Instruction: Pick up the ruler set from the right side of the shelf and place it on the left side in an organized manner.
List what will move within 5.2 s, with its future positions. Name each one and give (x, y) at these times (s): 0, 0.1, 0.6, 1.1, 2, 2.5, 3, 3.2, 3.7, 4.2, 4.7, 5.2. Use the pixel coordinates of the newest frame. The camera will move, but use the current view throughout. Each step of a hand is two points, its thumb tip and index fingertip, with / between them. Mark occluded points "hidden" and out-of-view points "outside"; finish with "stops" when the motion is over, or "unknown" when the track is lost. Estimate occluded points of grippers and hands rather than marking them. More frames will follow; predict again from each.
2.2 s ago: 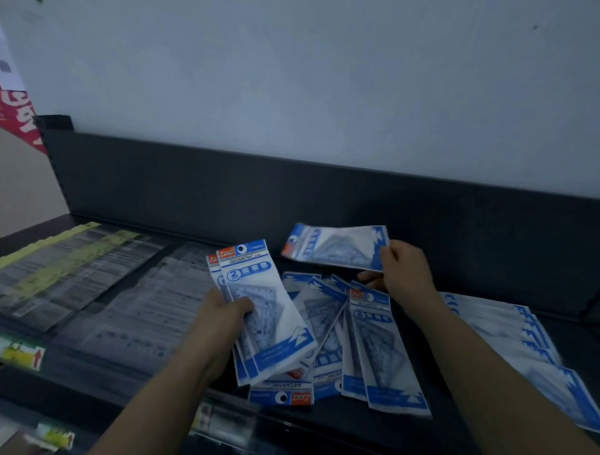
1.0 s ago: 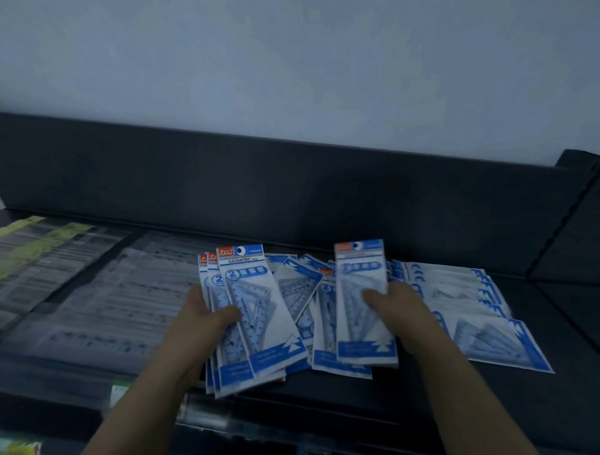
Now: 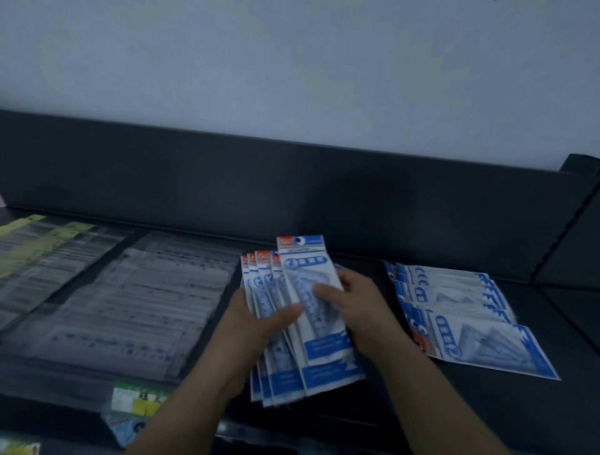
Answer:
bunch of blue-and-white ruler set packs: (291, 328) (284, 326) (191, 324) (190, 328) (155, 318) (181, 313) (300, 294) (325, 293) (353, 349) (375, 345) (495, 347) (509, 391)
blue-and-white ruler set pack: (313, 298) (297, 299) (205, 297) (202, 301) (154, 252) (182, 251) (314, 240) (342, 239) hidden hidden hidden hidden
blue-and-white ruler set pack: (286, 302) (284, 303) (277, 311) (290, 314) (153, 292) (177, 288) hidden hidden hidden hidden hidden hidden
blue-and-white ruler set pack: hidden hidden (242, 321) (242, 321) (234, 340) (297, 250) (284, 275) (317, 284) hidden hidden hidden hidden
left hand: (296, 312)/(285, 290) (289, 314)/(268, 291) (193, 311)/(178, 296) (190, 315)/(174, 300) (156, 298)/(126, 283) (186, 293)/(157, 281) (283, 277)/(260, 260) (311, 280)/(295, 260) (326, 296)/(322, 307) (341, 331)/(329, 294) (454, 336)/(432, 293) (476, 373)/(439, 314)
right hand: (312, 290)/(310, 279) (298, 285)/(294, 278) (284, 302)/(296, 283) (308, 303)/(317, 295) (249, 326)/(264, 263) (336, 244)/(335, 252) (308, 298)/(311, 280) (334, 314)/(330, 292) (384, 368)/(379, 324) (400, 373)/(407, 344) (519, 364)/(511, 309) (533, 405)/(507, 332)

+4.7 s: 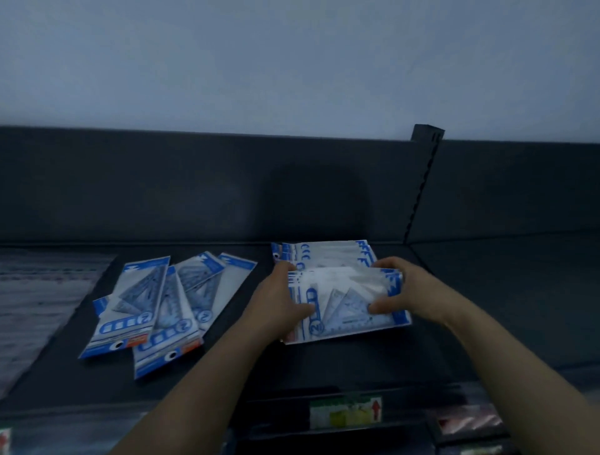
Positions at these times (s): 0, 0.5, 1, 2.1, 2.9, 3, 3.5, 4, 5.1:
bunch of blue-and-white ruler set packs: (345, 305) (362, 342) (361, 341) (289, 342) stops
small bunch of blue-and-white ruler set packs: (129, 305) (129, 305) (129, 305) (148, 311) (146, 239) (128, 250) (32, 252) (45, 287) (78, 305)
blue-and-white ruler set pack: (187, 281) (187, 281) (187, 281) (187, 281) (187, 281) (184, 284) (168, 297) (192, 245) (101, 308)
blue-and-white ruler set pack: (217, 289) (217, 289) (217, 289) (217, 289) (217, 289) (217, 289) (217, 289) (217, 289) (208, 313)
left hand: (316, 303)/(299, 266) (334, 332)/(309, 285) (334, 327)/(307, 284) (160, 323)/(139, 288) (131, 269)/(112, 250) (135, 265)/(133, 249) (7, 247)/(10, 245) (25, 268)/(27, 264) (79, 288)/(75, 274)
right hand: (367, 315)/(369, 269) (369, 348)/(363, 289) (364, 351)/(362, 291) (174, 299)/(174, 309) (182, 247)/(174, 250) (161, 256)/(152, 261) (160, 294)/(202, 252) (181, 243)/(198, 241) (179, 318)/(201, 295)

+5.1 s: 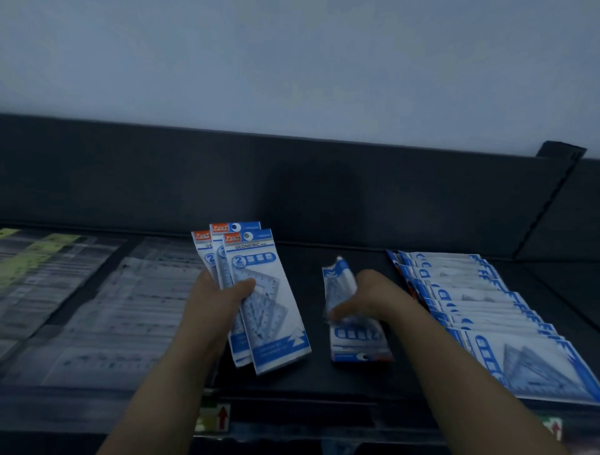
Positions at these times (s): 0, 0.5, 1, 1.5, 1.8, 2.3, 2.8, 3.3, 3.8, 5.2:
small bunch of blue-and-white ruler set packs: (248, 296) (244, 296) (275, 304) (278, 302) (304, 293) (335, 291) (399, 321) (536, 368) (519, 351) (483, 367)
blue-and-white ruler set pack: (266, 300) (257, 302) (278, 324) (282, 305) hidden hidden hidden hidden hidden hidden
blue-and-white ruler set pack: (352, 314) (350, 261) (311, 300) (327, 285) (313, 291) hidden hidden hidden hidden hidden
left hand: (254, 280)/(244, 267) (241, 283)/(235, 272) (274, 302)/(266, 274) (271, 266)/(271, 262) (304, 281)/(293, 262) (303, 273)/(257, 233) (357, 309)/(361, 290) (497, 360)/(480, 351) (490, 349)/(458, 316) (436, 260)/(401, 244)
right hand: (333, 316)/(347, 296) (371, 262)/(367, 259) (356, 274)/(383, 246) (339, 276)/(343, 287) (325, 278)/(326, 296) (362, 290)/(340, 265) (426, 331)/(437, 319) (559, 370)/(537, 339) (544, 376)/(500, 306) (507, 265)/(495, 257)

